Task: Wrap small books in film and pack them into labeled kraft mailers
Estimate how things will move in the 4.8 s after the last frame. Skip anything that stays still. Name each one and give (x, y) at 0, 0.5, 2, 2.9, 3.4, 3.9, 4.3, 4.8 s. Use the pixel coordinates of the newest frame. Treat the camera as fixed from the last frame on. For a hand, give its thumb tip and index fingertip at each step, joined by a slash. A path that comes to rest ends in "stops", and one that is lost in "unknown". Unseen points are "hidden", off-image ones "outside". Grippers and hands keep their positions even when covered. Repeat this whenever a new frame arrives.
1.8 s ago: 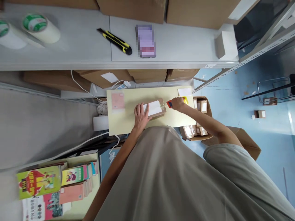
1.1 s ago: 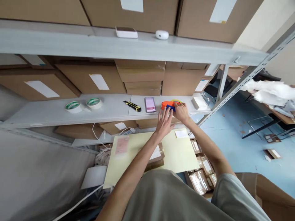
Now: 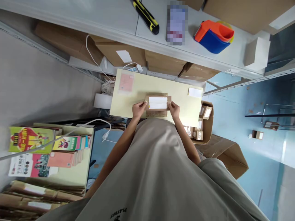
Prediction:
small cardboard box with white label: (157, 105) (159, 99) (156, 97) (161, 96) stops
small pink book wrapped in film: (126, 82) (126, 82) (126, 82) (126, 82) (125, 80) (125, 81) (126, 84) (158, 82)
left hand: (146, 102)/(146, 106) (144, 99)/(145, 101) (148, 102)/(139, 96) (137, 98)/(135, 95) unknown
right hand: (169, 101)/(168, 105) (174, 102)/(172, 99) (167, 99)/(168, 99) (170, 96)/(172, 96) (124, 85)/(130, 88) (125, 87)/(127, 85) (125, 87)/(130, 87) (157, 91)/(158, 89)

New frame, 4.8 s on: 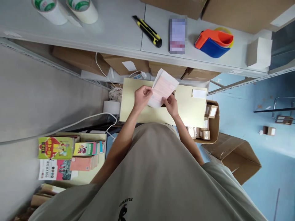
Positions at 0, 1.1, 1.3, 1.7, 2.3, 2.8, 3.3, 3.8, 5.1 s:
small cardboard box with white label: (171, 98) (166, 100) (165, 100) (164, 98) (164, 100) stops
small pink book wrapped in film: (163, 88) (167, 90) (163, 92) (166, 99) (164, 102) hidden hidden hidden hidden
left hand: (152, 90)/(151, 90) (159, 91)/(160, 90) (155, 92)/(156, 92) (157, 97)/(159, 97) (159, 102)/(162, 103) (157, 108)/(153, 101) (151, 102)/(150, 92) (151, 102)/(154, 98) (153, 98)/(156, 96)
right hand: (163, 97)/(163, 94) (175, 97)/(174, 99) (175, 98)/(174, 100) (173, 99)/(173, 96) (175, 99)/(172, 98) (166, 105)/(168, 102) (172, 103)/(175, 93) (173, 101)/(172, 100) (173, 101)/(171, 98)

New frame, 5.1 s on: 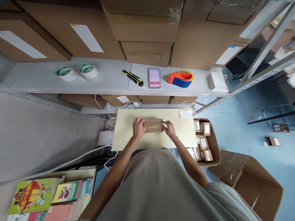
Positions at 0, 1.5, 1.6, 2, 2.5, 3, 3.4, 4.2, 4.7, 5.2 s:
orange and blue tape dispenser: (181, 79) (146, 123) (144, 125) (140, 132) (146, 129) (142, 125) (141, 125) (141, 125) (145, 127) (160, 126)
left hand: (144, 123)/(146, 121) (140, 128)/(143, 127) (134, 125)/(139, 126) (136, 124)/(137, 128) (139, 124)/(140, 127) (139, 126)/(139, 128) (142, 126)/(142, 128) (147, 129)/(144, 127) (153, 128)/(152, 125) (152, 132)/(151, 125)
right hand: (162, 123)/(161, 121) (142, 127)/(149, 124) unknown

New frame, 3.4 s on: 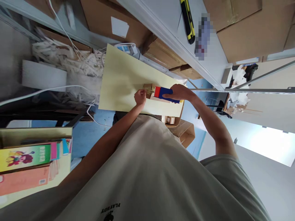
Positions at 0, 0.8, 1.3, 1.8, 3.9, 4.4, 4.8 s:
small cardboard box with white label: (155, 92) (155, 92) (159, 95) (160, 96) (164, 97) (162, 92) (156, 89)
orange and blue tape dispenser: (167, 94) (165, 94) (167, 97) (171, 97) (173, 96) (168, 102) (164, 106)
left hand: (145, 90)/(146, 92) (146, 93)/(142, 90) (159, 97)/(157, 93) (157, 100)/(156, 92) (153, 93)/(150, 94) (150, 94)/(149, 91) (145, 105)/(136, 98)
right hand: (162, 97)/(171, 99) (159, 97)/(169, 97) (161, 99)/(170, 97) (167, 101)/(173, 98) (175, 94)/(170, 99) unknown

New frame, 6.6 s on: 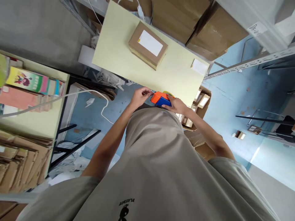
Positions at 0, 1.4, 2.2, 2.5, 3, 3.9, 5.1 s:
small cardboard box with white label: (148, 45) (148, 45) (149, 43) (152, 47) (155, 48) hidden (143, 43)
orange and blue tape dispenser: (162, 99) (174, 77) (170, 83) (163, 87) (165, 85) (165, 87) (151, 67)
left hand: (153, 92)/(150, 93) (149, 61)/(147, 63) (154, 60)/(152, 62) (154, 63)/(150, 63) (156, 61)/(151, 62) unknown
right hand: (160, 105)/(164, 99) (169, 81)/(176, 77) (165, 88)/(169, 86) (160, 93)/(163, 90) (163, 90)/(164, 88) (163, 93)/(164, 89) (149, 72)/(152, 68)

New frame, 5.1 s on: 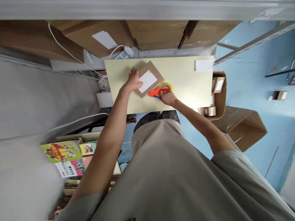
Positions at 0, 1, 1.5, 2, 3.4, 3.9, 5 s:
small cardboard box with white label: (147, 80) (144, 80) (151, 85) (151, 86) (153, 86) (153, 86) (169, 90)
orange and blue tape dispenser: (160, 91) (176, 83) (169, 91) (174, 81) (214, 14) outside outside
left hand: (148, 81)/(141, 67) (156, 82)/(152, 67) (164, 93)/(163, 88) (165, 95)/(165, 87) (209, 55)/(216, 15) (197, 60)/(199, 30) (155, 90)/(155, 93)
right hand: (161, 96)/(161, 90) (176, 88)/(176, 83) (174, 95)/(171, 92) (175, 88)/(174, 80) (213, 27)/(218, 20) outside unknown

